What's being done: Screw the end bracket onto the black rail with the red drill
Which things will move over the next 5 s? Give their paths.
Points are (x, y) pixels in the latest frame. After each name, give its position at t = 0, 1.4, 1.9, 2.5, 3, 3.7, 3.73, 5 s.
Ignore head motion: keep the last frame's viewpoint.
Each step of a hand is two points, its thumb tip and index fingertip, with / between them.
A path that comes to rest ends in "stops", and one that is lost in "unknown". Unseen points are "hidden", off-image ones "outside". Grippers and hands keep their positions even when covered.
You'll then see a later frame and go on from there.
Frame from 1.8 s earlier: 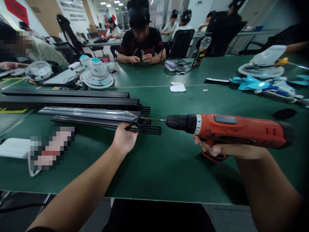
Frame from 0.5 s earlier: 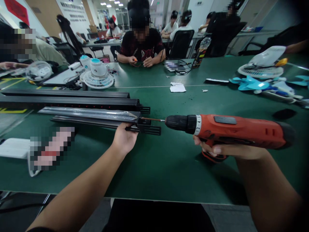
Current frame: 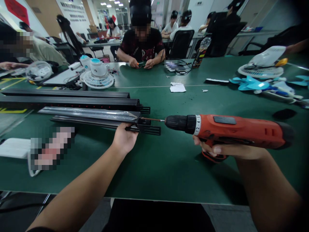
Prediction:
right hand: (210, 150)/(196, 143) (208, 149)/(196, 142) (207, 149)/(196, 142) (208, 150)/(196, 143) (210, 151)/(193, 137) (208, 149)/(197, 142) stops

